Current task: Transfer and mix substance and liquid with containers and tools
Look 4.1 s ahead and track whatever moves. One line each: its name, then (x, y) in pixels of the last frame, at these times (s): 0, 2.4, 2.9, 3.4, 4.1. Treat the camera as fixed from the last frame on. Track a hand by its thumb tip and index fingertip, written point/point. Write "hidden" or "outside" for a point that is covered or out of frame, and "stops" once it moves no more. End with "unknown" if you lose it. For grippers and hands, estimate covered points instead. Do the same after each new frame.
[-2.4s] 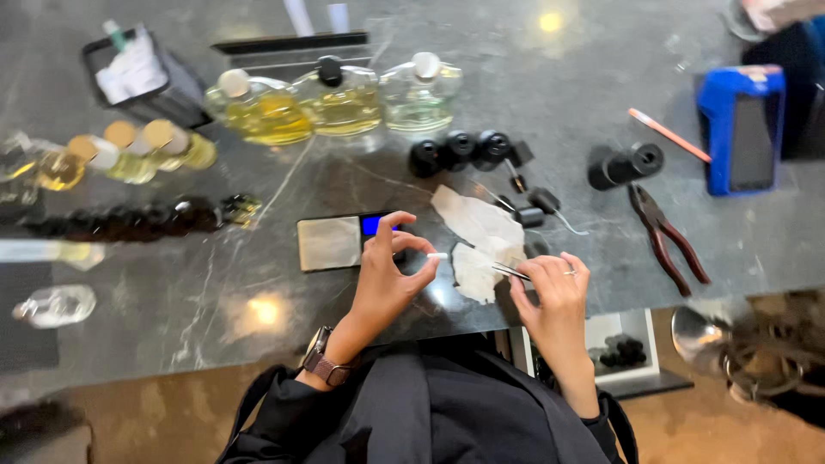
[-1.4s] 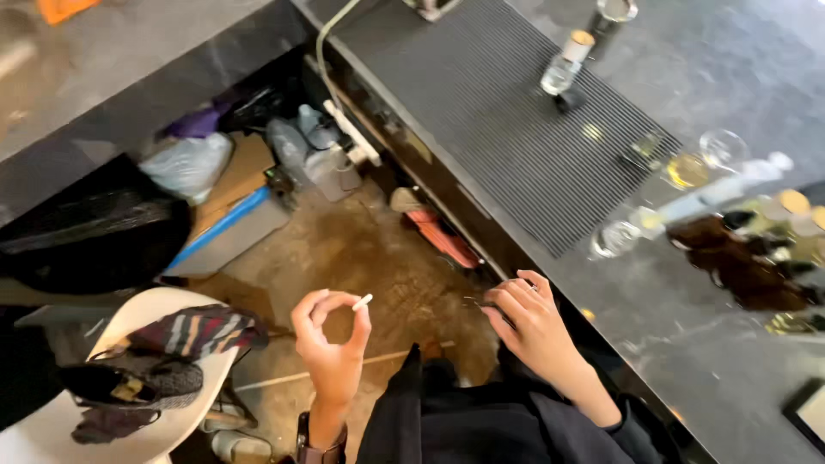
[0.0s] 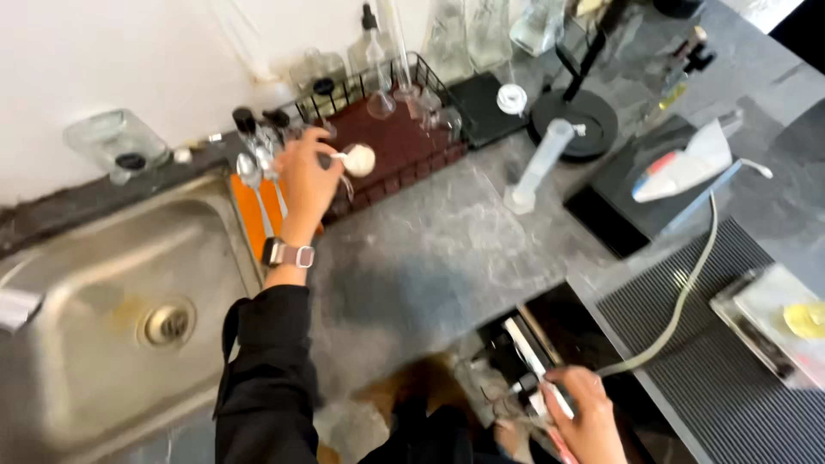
metal tweezers: (552, 391) outside outside hidden hidden
right hand: (546, 388)/(546, 381) outside outside unknown

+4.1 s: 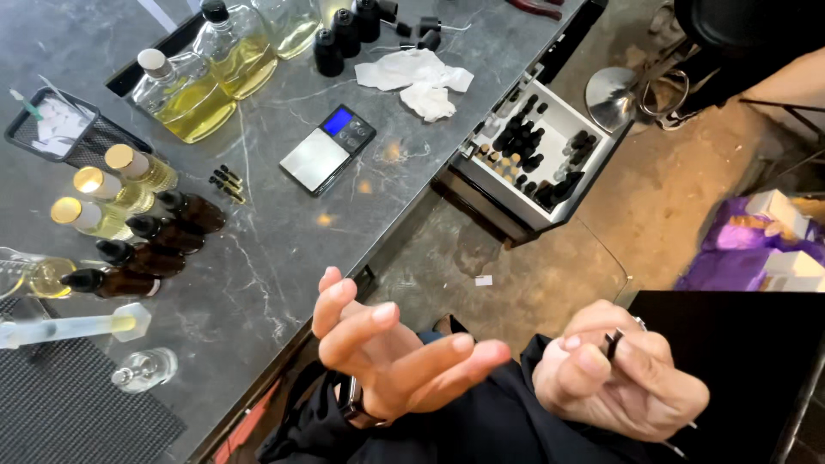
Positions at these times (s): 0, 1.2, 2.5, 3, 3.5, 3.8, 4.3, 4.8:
metal tweezers: (621, 353) (513, 9) hidden hidden (404, 73) (414, 55) (354, 83) (253, 382)
left hand: (489, 355)/(481, 347) (335, 154)/(345, 176) (430, 75)/(417, 58) (377, 175)/(371, 161) (305, 253)/(292, 246) (321, 221)/(310, 212) (345, 255)/(340, 257) outside
right hand: (583, 342)/(625, 337) (511, 13)/(534, 31) (425, 83)/(414, 51) (405, 91)/(401, 74) (413, 77)/(399, 70) (423, 61)/(407, 48) (360, 87)/(341, 82) (254, 380)/(245, 376)

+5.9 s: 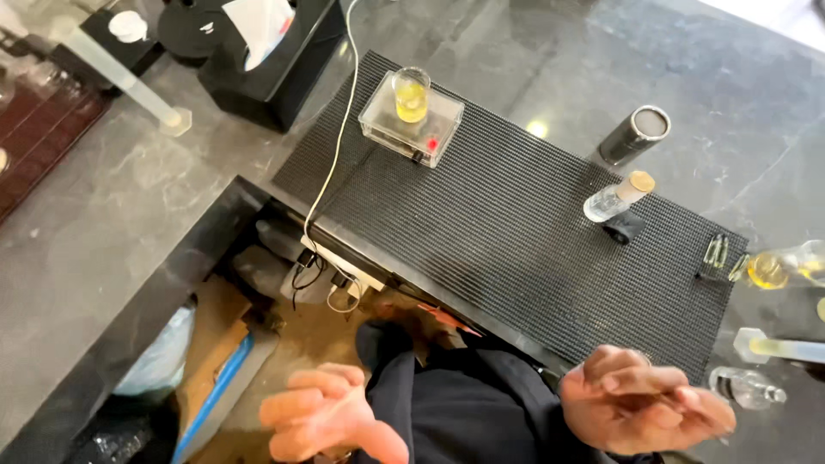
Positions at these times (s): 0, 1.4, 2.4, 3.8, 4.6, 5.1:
metal tweezers: hidden (394, 214) (383, 266) (422, 177) (424, 177) (417, 176)
left hand: (398, 446)/(315, 426) (298, 230)/(273, 133) (259, 300)/(257, 141) (368, 219)/(352, 188) (363, 215)/(349, 181) (378, 127)/(366, 84)
right hand: (665, 407)/(671, 403) (395, 216)/(410, 208) (373, 279)/(382, 275) (417, 167)/(428, 165) (417, 167)/(426, 169) (416, 177)/(426, 179)

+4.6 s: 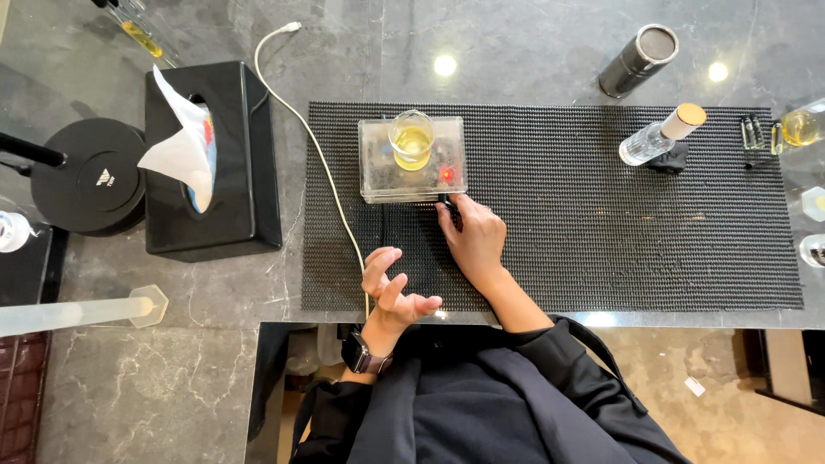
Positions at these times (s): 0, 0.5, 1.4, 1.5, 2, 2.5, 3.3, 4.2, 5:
small glass beaker: (411, 139) (411, 139) (443, 142) (477, 146) outside outside outside outside outside
metal tweezers: (451, 213) (437, 212) (499, 256) (526, 266) (759, 376) outside outside outside outside
white magnetic stir bar: hidden (412, 147) (435, 149) (467, 153) outside outside outside outside outside
left hand: (439, 300)/(407, 276) (405, 204)/(363, 163) (467, 171)/(443, 120) (495, 181)/(475, 130) outside outside outside outside outside
right hand: (439, 206)/(448, 203) (436, 213)/(450, 211) (497, 259)/(520, 227) (525, 269)/(548, 239) (790, 380)/(790, 370) outside outside outside outside

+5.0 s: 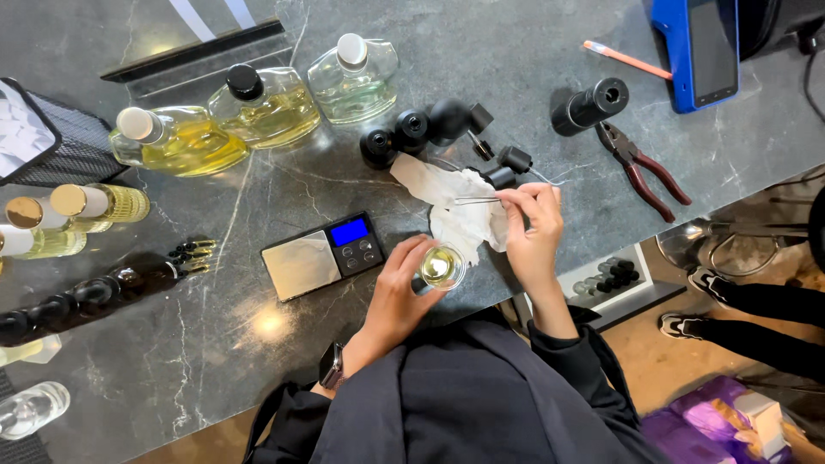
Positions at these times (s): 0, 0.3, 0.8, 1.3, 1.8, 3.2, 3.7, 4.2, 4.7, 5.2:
small glass beaker: (440, 268) (437, 267) (423, 271) (419, 279) (419, 271) (370, 297) (340, 315) (341, 317) (338, 319) (336, 321)
black perfume bottle: (378, 147) (378, 147) (378, 147) (377, 261) (351, 290) (338, 317) (333, 326) stops
left hand: (452, 282)/(435, 242) (449, 282)/(433, 244) (436, 287)/(419, 246) (406, 277)/(361, 217) (389, 306)/(334, 266) (354, 346)/(333, 286) (349, 354)/(330, 294) (353, 359)/(337, 295) stops
right hand: (507, 197)/(497, 198) (505, 198)/(497, 193) (382, 174)/(364, 118) (366, 288)/(360, 228) (402, 305)/(444, 240) (359, 308)/(368, 263) (342, 320)/(325, 289) (356, 313)/(320, 302) (346, 318)/(317, 305) (344, 318)/(313, 309)

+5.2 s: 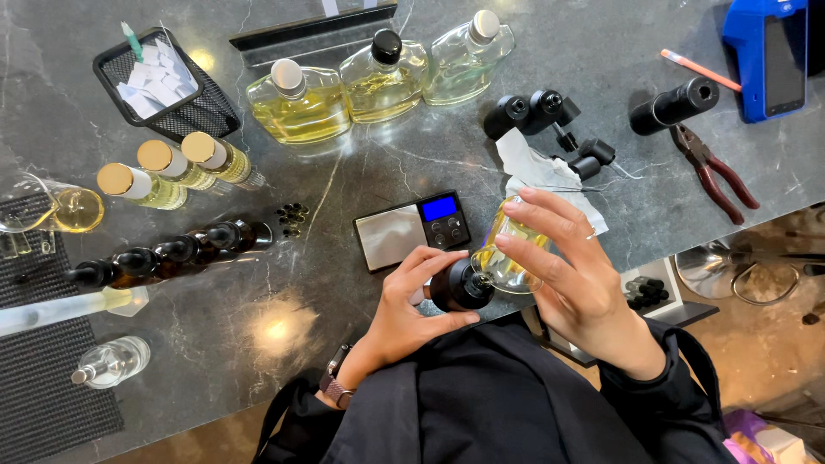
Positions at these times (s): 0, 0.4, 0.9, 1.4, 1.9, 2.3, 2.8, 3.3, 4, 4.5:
small glass beaker: (512, 253) (512, 254) (513, 255) (513, 257) (512, 258) (512, 260) (511, 262) (509, 264) (510, 267) (505, 271)
right hand: (516, 252)/(493, 239) (514, 252)/(490, 242) (513, 253)/(489, 248) (518, 254)/(487, 254) (521, 262)/(486, 259) (511, 269)/(485, 264) (510, 270)/(482, 272) (525, 271)/(486, 275) (524, 272)/(482, 280) (522, 266)/(478, 284)

